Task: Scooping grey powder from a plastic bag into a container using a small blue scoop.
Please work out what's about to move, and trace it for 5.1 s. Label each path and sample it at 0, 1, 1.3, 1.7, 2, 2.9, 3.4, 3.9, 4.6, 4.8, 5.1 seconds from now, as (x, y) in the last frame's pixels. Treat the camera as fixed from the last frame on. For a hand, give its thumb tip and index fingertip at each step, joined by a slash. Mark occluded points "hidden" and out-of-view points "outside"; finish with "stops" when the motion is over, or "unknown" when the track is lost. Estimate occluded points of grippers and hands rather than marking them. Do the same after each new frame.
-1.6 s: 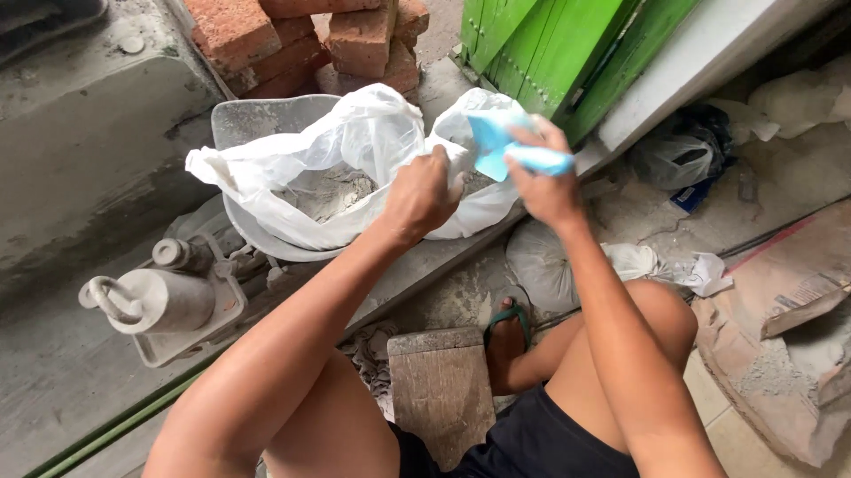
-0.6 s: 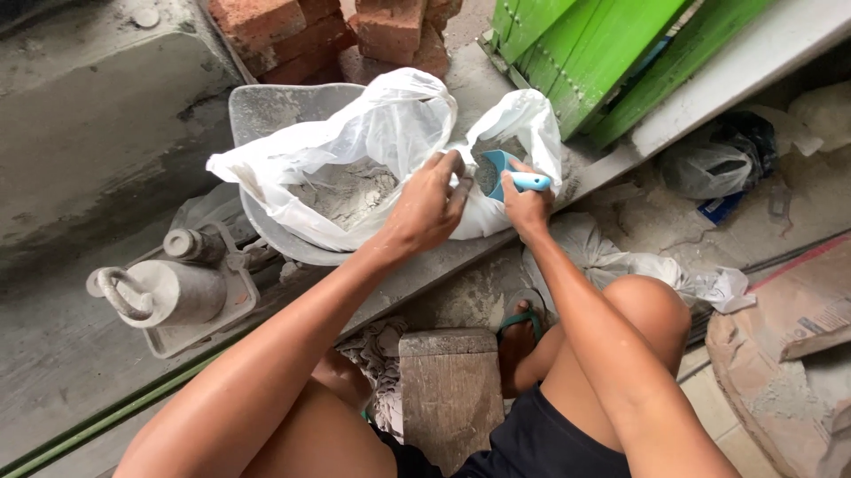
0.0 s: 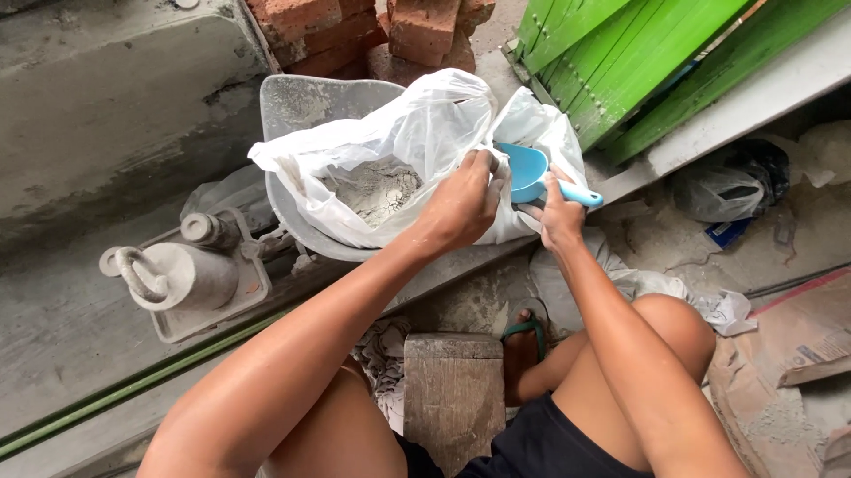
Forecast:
small blue plastic scoop: (535, 178) (659, 169) (702, 157) (645, 168) (541, 198) (409, 207) (405, 188) (502, 164) (656, 158) (609, 182) (545, 184)
large translucent plastic bag: (372, 170) (372, 170) (372, 170) (372, 170) (361, 172) (400, 166) (384, 168) (381, 186) (377, 171) stops
small white plastic bag: (532, 166) (550, 194) (534, 207) (534, 207) (534, 207) (534, 207) (534, 207) (534, 207) (540, 182) (532, 182) (529, 174)
left hand: (498, 185)/(496, 173) (515, 145)/(523, 153) (527, 149)/(524, 135) (386, 134)/(367, 85) (339, 158)/(304, 115) (338, 142)/(342, 137) (321, 127)/(313, 117) (395, 122)/(383, 99) (503, 223)/(527, 201) (483, 225)/(503, 210) (481, 198)/(487, 188)
right hand: (547, 176)/(552, 165) (721, 189)/(713, 174) (789, 190)/(769, 168) (764, 206)/(716, 166) (642, 204)/(592, 168) (407, 206)/(419, 162) (410, 218)/(403, 181) (569, 174)/(567, 132) (696, 163)/(720, 136) (634, 180)/(644, 154) (554, 184)/(564, 160)

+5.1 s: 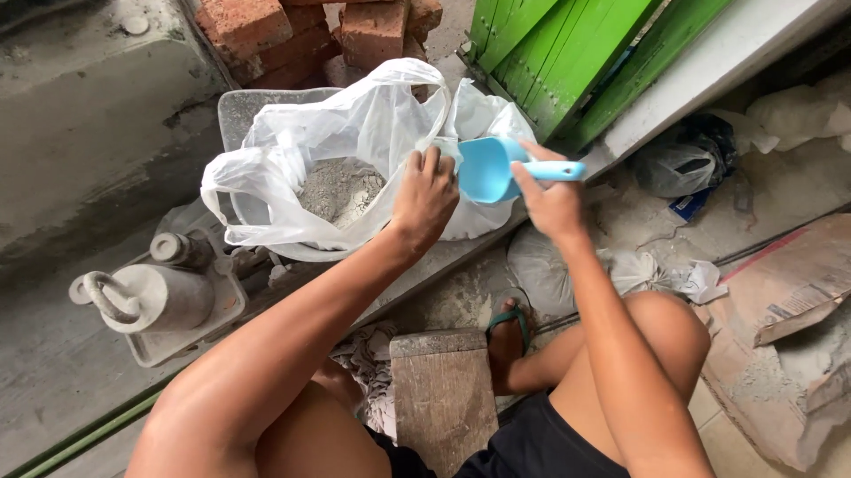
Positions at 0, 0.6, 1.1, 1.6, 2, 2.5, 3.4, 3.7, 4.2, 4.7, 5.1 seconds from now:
small blue plastic scoop: (499, 169) (538, 155) (494, 173) (505, 186) (491, 184) (496, 181) (545, 167) (583, 150) (570, 134) (454, 161) (369, 168)
small white plastic bag: (485, 162) (491, 163) (502, 159) (492, 161) (484, 151) (479, 150) (495, 176) (502, 183) (454, 220) stops
left hand: (442, 190)/(446, 180) (446, 195)/(449, 192) (458, 199)/(462, 199) (459, 199)/(459, 200) (466, 199)/(464, 201) (463, 199)/(465, 199) (458, 190)/(461, 174) (469, 143)/(461, 132) (406, 103)/(435, 114) (294, 125)/(285, 101) (262, 177)/(265, 197)
right hand: (506, 167)/(514, 144) (521, 168)/(528, 140) (495, 177)/(503, 147) (516, 184)/(520, 173) (502, 182)/(504, 174) (514, 177)/(516, 169) (600, 174)/(589, 164) (656, 160)/(641, 148) (671, 144)/(632, 129) (546, 150)/(511, 133) (410, 171)/(410, 146)

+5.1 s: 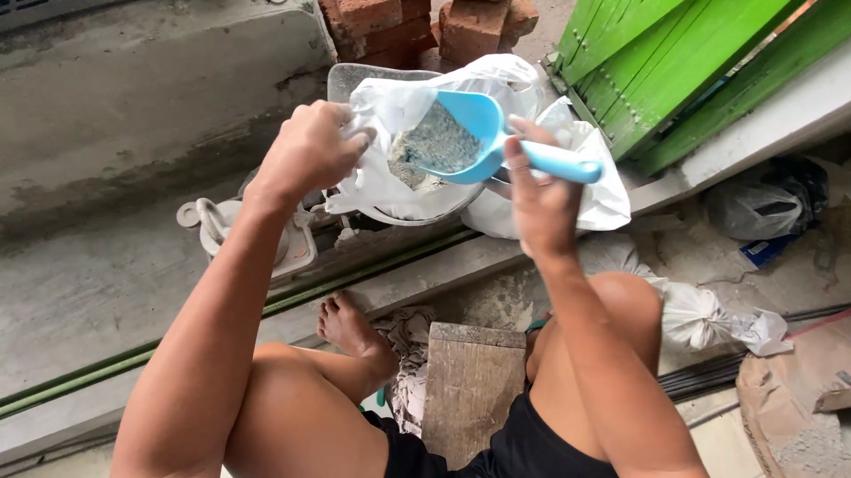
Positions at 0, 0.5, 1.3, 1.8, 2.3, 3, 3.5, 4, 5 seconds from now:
small blue plastic scoop: (472, 138) (421, 152) (562, 88) (634, 115) (646, 149) (582, 186) (568, 187) (559, 188) (585, 190)
large translucent plastic bag: (419, 143) (407, 144) (414, 137) (422, 132) (400, 142) (409, 143) stops
small white plastic bag: (565, 179) (565, 179) (565, 179) (565, 179) (565, 179) (575, 154) (573, 155) (564, 140) (574, 147)
left hand: (372, 134)/(369, 153) (347, 87)/(352, 117) (468, 102)/(458, 114) (544, 143)/(524, 101) (532, 85)/(517, 114) (535, 207)/(578, 178) (529, 199)/(527, 197) (531, 201)/(539, 187) (556, 206)/(543, 159)
right hand: (512, 145)/(513, 124) (421, 193)/(417, 151) (658, 120)/(632, 102) (727, 144)/(715, 127) (717, 154)/(718, 133) (580, 183)/(598, 160) (586, 182)/(586, 176) (570, 185)/(567, 181) (635, 199)/(622, 195)

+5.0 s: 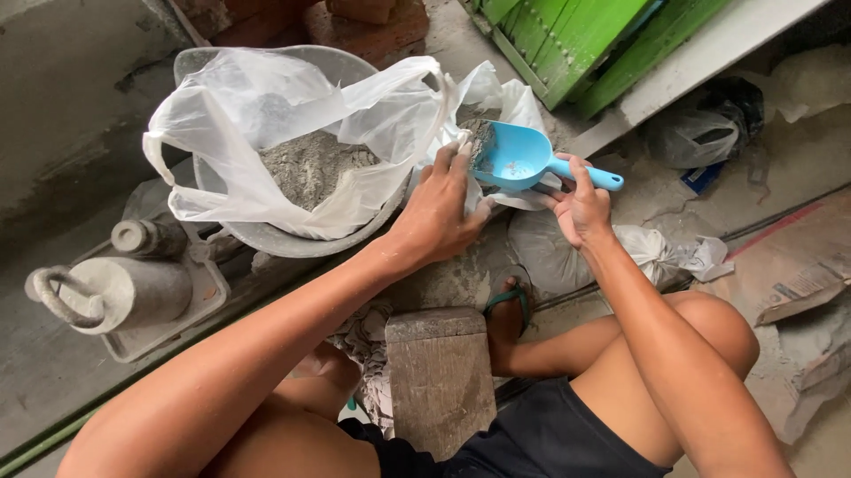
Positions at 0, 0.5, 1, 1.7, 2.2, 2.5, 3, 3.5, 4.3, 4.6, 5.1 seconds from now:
small blue plastic scoop: (521, 157) (562, 155) (617, 110) (518, 143) (381, 184) (333, 171) (290, 191) (370, 134) (590, 41) (599, 45) (601, 84)
large translucent plastic bag: (299, 149) (299, 149) (299, 149) (299, 149) (289, 148) (290, 150) (295, 145) (289, 147) (298, 128) (303, 132) (290, 148)
small white plastic bag: (495, 135) (500, 145) (482, 201) stops
left hand: (487, 202)/(464, 144) (487, 206)/(463, 140) (479, 108)/(468, 89) (248, 121)/(306, 114) (287, 153)/(154, 58) (239, 152)/(153, 49) (230, 154)/(102, 82) (170, 115)/(189, 96) (380, 132)/(369, 97) (440, 111)/(422, 108) (395, 69)/(416, 87)
right hand: (574, 160)/(561, 156) (640, 164)/(616, 158) (748, 137)/(699, 123) (690, 159)/(615, 143) (452, 179)/(437, 164) (372, 172)/(373, 158) (322, 241)/(298, 215) (421, 167)/(424, 110) (703, 111)/(699, 59) (717, 116)/(707, 63) (702, 117)/(705, 84)

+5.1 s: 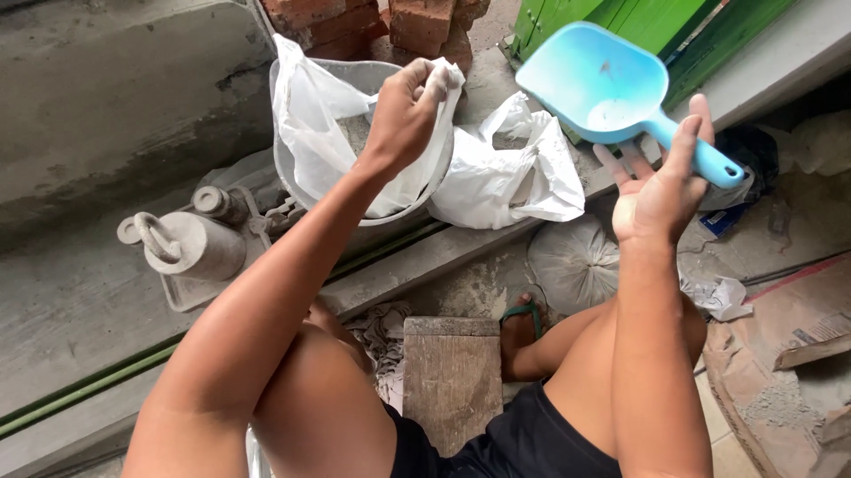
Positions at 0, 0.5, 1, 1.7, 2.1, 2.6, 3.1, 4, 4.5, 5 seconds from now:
small blue plastic scoop: (612, 96) (546, 169) (502, 159) (538, 175) (530, 185) (518, 174) (522, 182) (557, 179) (644, 146) (549, 87)
small white plastic bag: (508, 170) (508, 170) (507, 165) (506, 155) (505, 153) (493, 147) (491, 145) (499, 160) (523, 170) (471, 175)
left hand: (446, 68)/(460, 85) (531, 166)/(531, 125) (498, 197)/(496, 170) (495, 206)/(497, 179) (475, 228)/(490, 187) (485, 235)/(493, 186) (490, 235)/(494, 187) (508, 218)/(490, 170) (534, 166)/(514, 168) (352, 27)/(384, 48)
right hand: (694, 121)/(700, 101) (564, 164)/(569, 137) (516, 157)/(523, 129) (530, 174)/(534, 153) (533, 187)/(536, 174) (524, 179)/(522, 169) (528, 183)/(531, 186) (612, 199)/(597, 193) (735, 166)/(703, 160) (673, 105)/(618, 105)

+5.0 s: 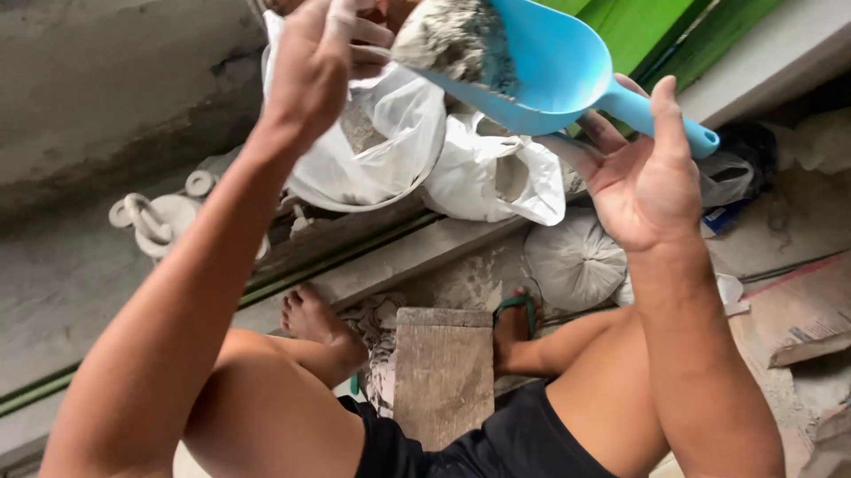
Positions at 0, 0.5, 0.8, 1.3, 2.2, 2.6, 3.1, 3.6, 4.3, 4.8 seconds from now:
small blue plastic scoop: (545, 66) (447, 107) (410, 105) (356, 128) (389, 143) (385, 130) (384, 123) (508, 60) (535, 150) (528, 156)
large translucent plastic bag: (366, 130) (353, 124) (358, 132) (349, 138) (369, 143) (366, 134) (355, 141) (381, 140) (355, 126) (355, 126)
small white plastic bag: (495, 173) (495, 173) (495, 173) (495, 173) (495, 173) (495, 173) (495, 173) (495, 173) (507, 149) (511, 138)
left hand: outside/(380, 24) (303, 91)/(298, 106) (316, 91)/(321, 102) (281, 64)/(311, 101) (352, 99)/(366, 98) (359, 9)/(377, 20) (365, 28)/(333, 33) (372, 59)/(367, 39) (502, 168)/(520, 127) (487, 151)/(488, 131)
right hand: (668, 85)/(614, 87) (525, 101)/(497, 109) (465, 96)/(445, 100) (350, 153)/(337, 117) (378, 155)/(368, 109) (374, 152)/(362, 123) (389, 132)/(372, 110) (615, 75)/(578, 50) (567, 157)/(575, 130) (540, 162)/(545, 137)

